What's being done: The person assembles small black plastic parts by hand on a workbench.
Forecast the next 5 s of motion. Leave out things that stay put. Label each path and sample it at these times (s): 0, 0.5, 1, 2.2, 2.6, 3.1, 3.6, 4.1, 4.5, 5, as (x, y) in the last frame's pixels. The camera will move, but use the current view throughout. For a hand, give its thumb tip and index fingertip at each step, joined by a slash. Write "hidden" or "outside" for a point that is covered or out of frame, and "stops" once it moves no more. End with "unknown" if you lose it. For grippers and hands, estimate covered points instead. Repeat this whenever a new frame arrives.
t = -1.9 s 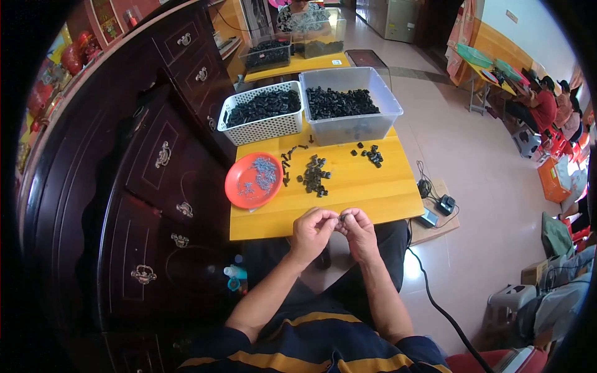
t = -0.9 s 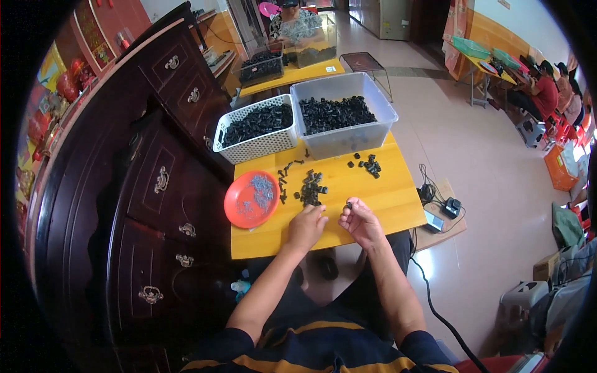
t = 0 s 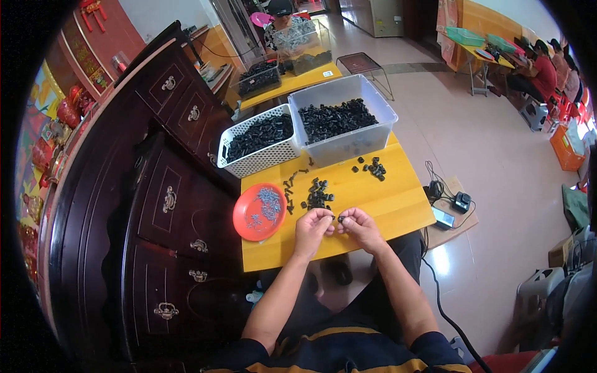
small black plastic housing: (340, 219) (337, 221) (333, 227) (341, 212) (325, 251) hidden hidden hidden hidden hidden
small black plastic housing: hidden hidden hidden hidden hidden hidden hidden (333, 194) (348, 204) (346, 202)
left hand: (329, 217)/(331, 215) (331, 219)/(333, 218) (329, 224)/(332, 223) (343, 216)/(340, 205) (322, 256)/(327, 247) (276, 187)/(274, 174) (308, 232)/(307, 228) (308, 234)/(308, 231) (312, 223)/(311, 215) (340, 172)/(339, 164)
right hand: (344, 219)/(342, 217) (342, 221)/(340, 220) (336, 227)/(335, 225) (358, 207)/(348, 209) (360, 206)/(349, 210) (359, 209)/(351, 211) (341, 202)/(341, 203) (334, 199)/(337, 193) (347, 207)/(353, 204) (349, 204)/(352, 203)

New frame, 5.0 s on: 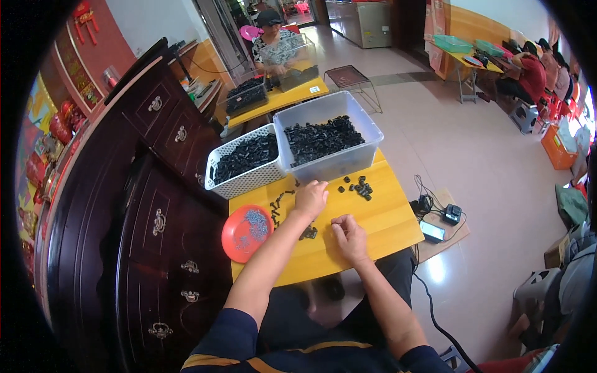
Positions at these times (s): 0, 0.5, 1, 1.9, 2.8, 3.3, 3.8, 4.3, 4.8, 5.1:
small black plastic housing: (333, 223) (334, 222) (329, 229) hidden (329, 228) (316, 249) (318, 251) (317, 254) (317, 250) (319, 245)
small black plastic insert: hidden hidden hidden hidden (309, 234) (300, 252) (312, 250) hidden hidden hidden
left hand: (327, 192)/(326, 184) (326, 189)/(322, 189) (311, 234)/(311, 231) (327, 233)/(324, 230) (309, 238)/(307, 234) (297, 253)/(298, 252) (309, 251)/(312, 247) (311, 255)/(312, 252) (314, 251)/(316, 249) (317, 254)/(315, 233)
right hand: (336, 225)/(339, 223) (333, 225)/(334, 221) (332, 232)/(331, 225) (330, 236)/(330, 233) (333, 232)/(333, 228) (320, 253)/(318, 248) (321, 253)/(320, 249) (321, 256)/(320, 254) (319, 252)/(320, 249) (321, 249)/(322, 245)

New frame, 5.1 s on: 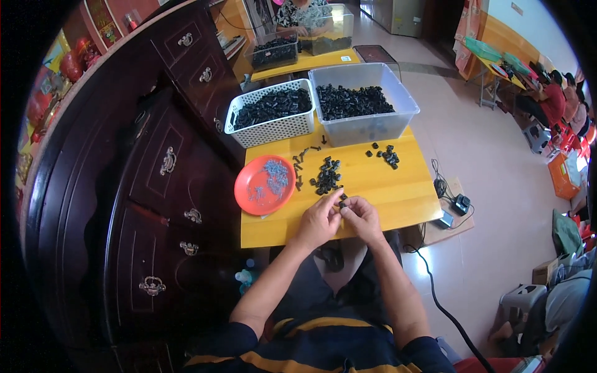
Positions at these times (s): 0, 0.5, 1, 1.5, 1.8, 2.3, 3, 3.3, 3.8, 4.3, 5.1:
small black plastic housing: (343, 197) (343, 197) (343, 197) (343, 197) (343, 197) (343, 196) (354, 189) (353, 188) (355, 187) (357, 188) (349, 193)
left hand: (340, 214)/(341, 191) (341, 209)/(340, 198) (343, 209)/(338, 199) (285, 148)/(279, 133) (291, 159)/(292, 149) (316, 211)/(317, 206) (323, 176)/(322, 173) (336, 166)/(334, 167) (336, 166)/(333, 167) (331, 195)/(330, 192) (341, 190)/(344, 188)
right hand: (342, 210)/(343, 206) (353, 203)/(346, 204) (361, 202)/(353, 201) (358, 203)/(351, 203) (357, 204)/(351, 204) (346, 199)/(347, 193) (354, 192)/(358, 189) (353, 192)/(356, 189) (355, 192)/(358, 188) (355, 192)/(356, 184) (350, 195)/(351, 192)

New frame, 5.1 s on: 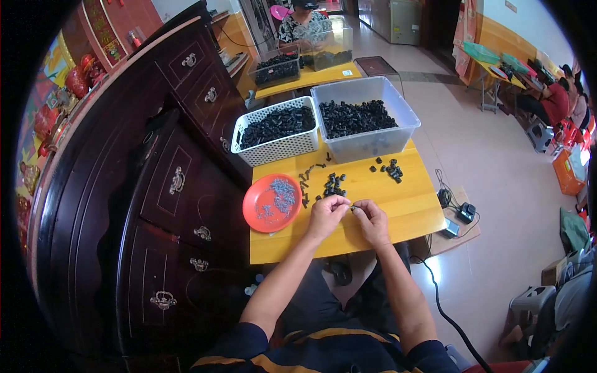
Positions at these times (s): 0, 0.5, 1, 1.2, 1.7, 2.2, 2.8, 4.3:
small black plastic housing: (354, 208) (354, 210) (357, 207) (355, 207) (354, 208) (333, 228) (335, 232) (343, 220)
small black plastic insert: hidden hidden (339, 203) (334, 209) (322, 225) (329, 230) (330, 231) hidden
left hand: (346, 206)/(349, 203) (350, 207)/(350, 202) (340, 208)/(341, 199) (342, 207)/(342, 201) (320, 225)/(322, 221) (325, 232)/(325, 229) (327, 231)/(328, 228) (343, 227)/(342, 211)
right hand: (355, 210)/(356, 207) (356, 211)/(355, 208) (358, 209)/(357, 206) (356, 209)/(356, 206) (356, 209)/(356, 206) (337, 230)/(337, 227) (339, 232)/(339, 230) (345, 221)/(343, 219)

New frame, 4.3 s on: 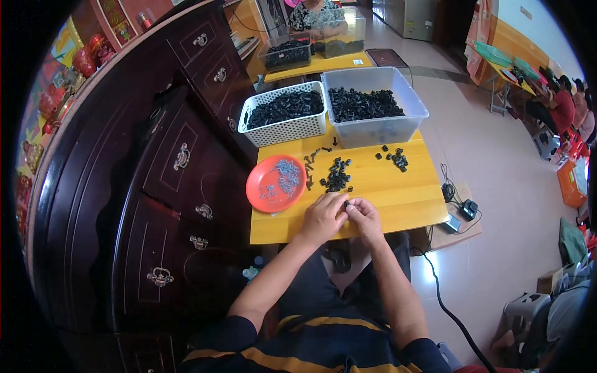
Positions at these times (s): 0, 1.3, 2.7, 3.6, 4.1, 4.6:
left hand: (346, 212)/(347, 195) (272, 130)/(267, 118) (274, 189)/(272, 185) (348, 188)/(349, 178) (325, 221)/(326, 218) (327, 222)/(328, 220)
right hand: (349, 206)/(347, 204) (356, 203)/(347, 205) (355, 204)/(348, 206) (382, 191)/(391, 176) (372, 160)/(377, 155) (369, 154)/(376, 154)

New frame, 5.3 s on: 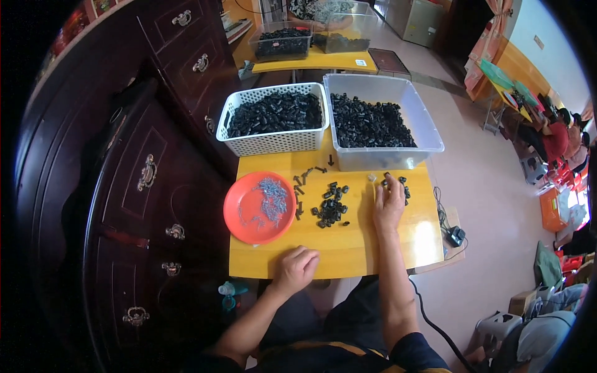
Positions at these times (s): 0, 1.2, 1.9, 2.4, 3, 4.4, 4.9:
right hand: (380, 189)/(388, 177) (393, 180)/(396, 180) (369, 192)/(375, 179) (422, 193)/(410, 183) (372, 214)/(377, 212) (366, 206)/(373, 190) (390, 227)/(390, 218)

